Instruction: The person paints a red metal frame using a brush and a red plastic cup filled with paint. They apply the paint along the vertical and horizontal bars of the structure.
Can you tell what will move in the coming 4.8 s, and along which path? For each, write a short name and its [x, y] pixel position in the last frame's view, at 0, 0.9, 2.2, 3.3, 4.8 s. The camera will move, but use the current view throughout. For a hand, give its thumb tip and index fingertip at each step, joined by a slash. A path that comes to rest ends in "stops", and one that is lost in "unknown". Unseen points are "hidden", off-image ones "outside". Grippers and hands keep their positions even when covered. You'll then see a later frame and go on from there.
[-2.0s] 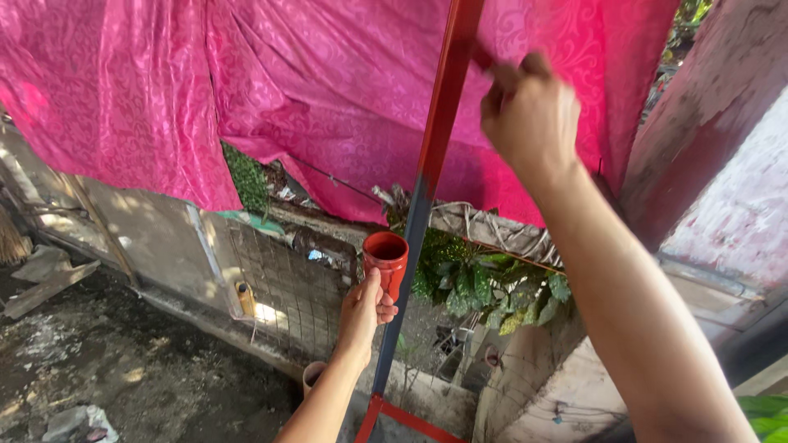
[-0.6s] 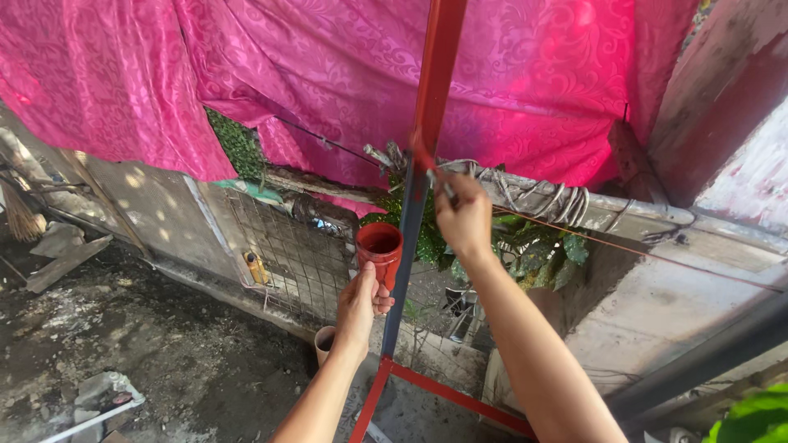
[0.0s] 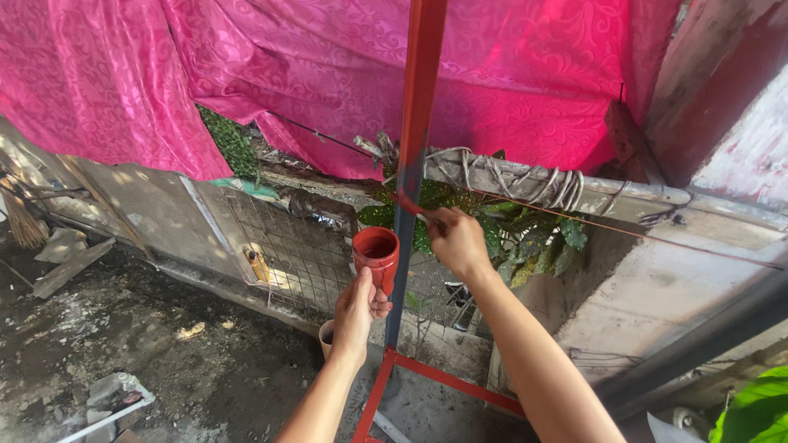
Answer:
red plastic paint cup: [376, 256] [379, 264] [373, 263] [372, 272] [370, 294]
red-stained paintbrush: [416, 210] [434, 139] [410, 207] [420, 223] [423, 241]
left hand: [363, 275]/[373, 294] [366, 283]/[375, 304] [364, 283]/[374, 303] [362, 290]/[372, 309] [360, 314]/[373, 329]
right hand: [433, 219]/[430, 211] [453, 156]/[445, 162] [414, 214]/[416, 223] [426, 240]/[426, 233] [429, 267]/[434, 248]

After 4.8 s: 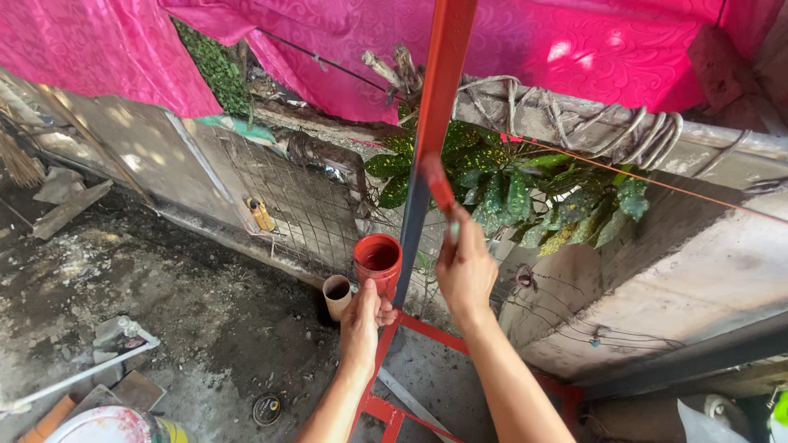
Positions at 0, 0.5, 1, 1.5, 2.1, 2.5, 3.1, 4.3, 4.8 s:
red-stained paintbrush: [446, 202] [454, 200] [440, 181] [428, 193] [456, 206] [456, 180] [476, 177] [469, 186] [470, 218]
right hand: [451, 235]/[459, 211] [457, 233]/[466, 211] [443, 210]/[445, 194] [442, 216]/[440, 200] [463, 230]/[463, 212] [472, 218]/[466, 194] [486, 216]/[484, 191] [467, 204]/[468, 202] [493, 247]/[488, 229]

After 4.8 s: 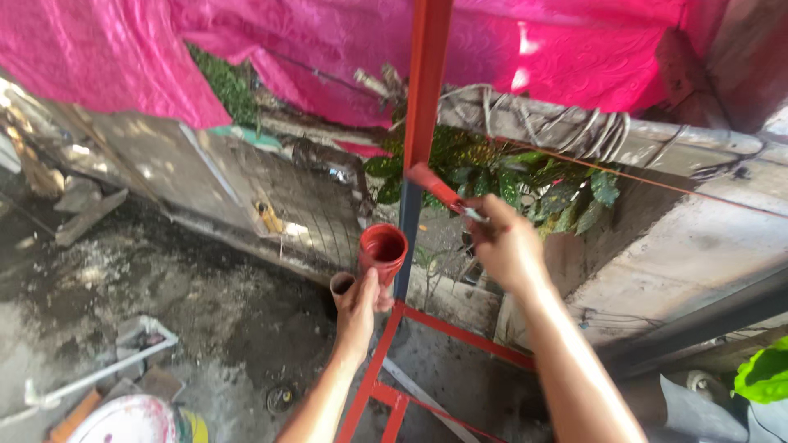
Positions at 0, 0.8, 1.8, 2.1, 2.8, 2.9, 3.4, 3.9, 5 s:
red plastic paint cup: [383, 252] [422, 278] [400, 197] [380, 213] [380, 238] [380, 239] [377, 254] [374, 268] [369, 271]
red-stained paintbrush: [451, 199] [472, 271] [456, 200] [438, 177] [447, 167] [442, 158] [422, 171] [419, 236] [421, 211]
left hand: [367, 276]/[383, 289] [403, 297]/[417, 316] [386, 217]/[404, 231] [368, 234]/[384, 242] [367, 258]/[385, 264] [368, 260]/[385, 265] [367, 275]/[382, 280] [364, 289]/[378, 297] [359, 292]/[373, 298]
right hand: [472, 225]/[468, 208] [507, 264]/[490, 268] [491, 218]/[481, 201] [452, 203]/[451, 190] [464, 199]/[463, 181] [459, 190]/[455, 173] [434, 202]/[431, 180] [433, 261]/[429, 246] [428, 239]/[429, 224]

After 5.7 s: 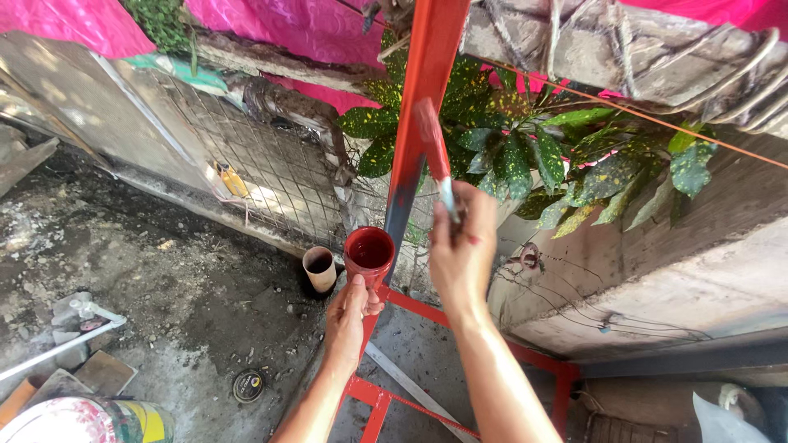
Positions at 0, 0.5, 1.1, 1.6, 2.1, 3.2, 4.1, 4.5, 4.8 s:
red plastic paint cup: [368, 256] [361, 255] [361, 256] [361, 255] [357, 258] [354, 275] [357, 282] [356, 287] [349, 284]
red-stained paintbrush: [441, 170] [444, 203] [451, 195] [445, 202] [434, 203] [437, 161] [400, 266] [400, 248] [429, 227]
left hand: [355, 282]/[372, 294] [349, 283]/[366, 288] [348, 285]/[365, 293] [348, 285]/[366, 292] [345, 283]/[363, 294] [342, 301]/[358, 314] [343, 308]/[358, 319] [342, 311]/[356, 328] [336, 311]/[352, 323]
right hand: [439, 208]/[452, 193] [440, 234]/[434, 236] [459, 215]/[436, 223] [446, 223]/[437, 237] [433, 218]/[424, 222] [441, 191]/[427, 201] [407, 276]/[400, 285] [408, 258]/[409, 264] [435, 241]/[432, 256]

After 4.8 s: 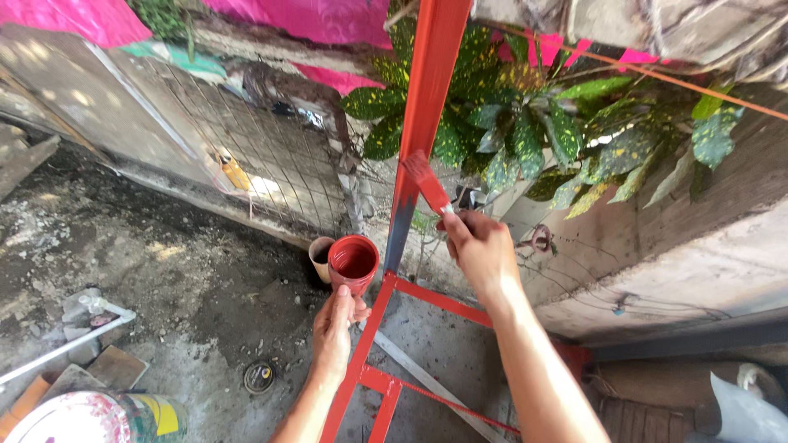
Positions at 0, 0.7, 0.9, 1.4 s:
red-stained paintbrush: [437, 198] [400, 222] [411, 243] [402, 236]
right hand: [445, 213]/[441, 230] [410, 239]/[398, 250] [421, 253]/[406, 265] [415, 247]/[398, 265]

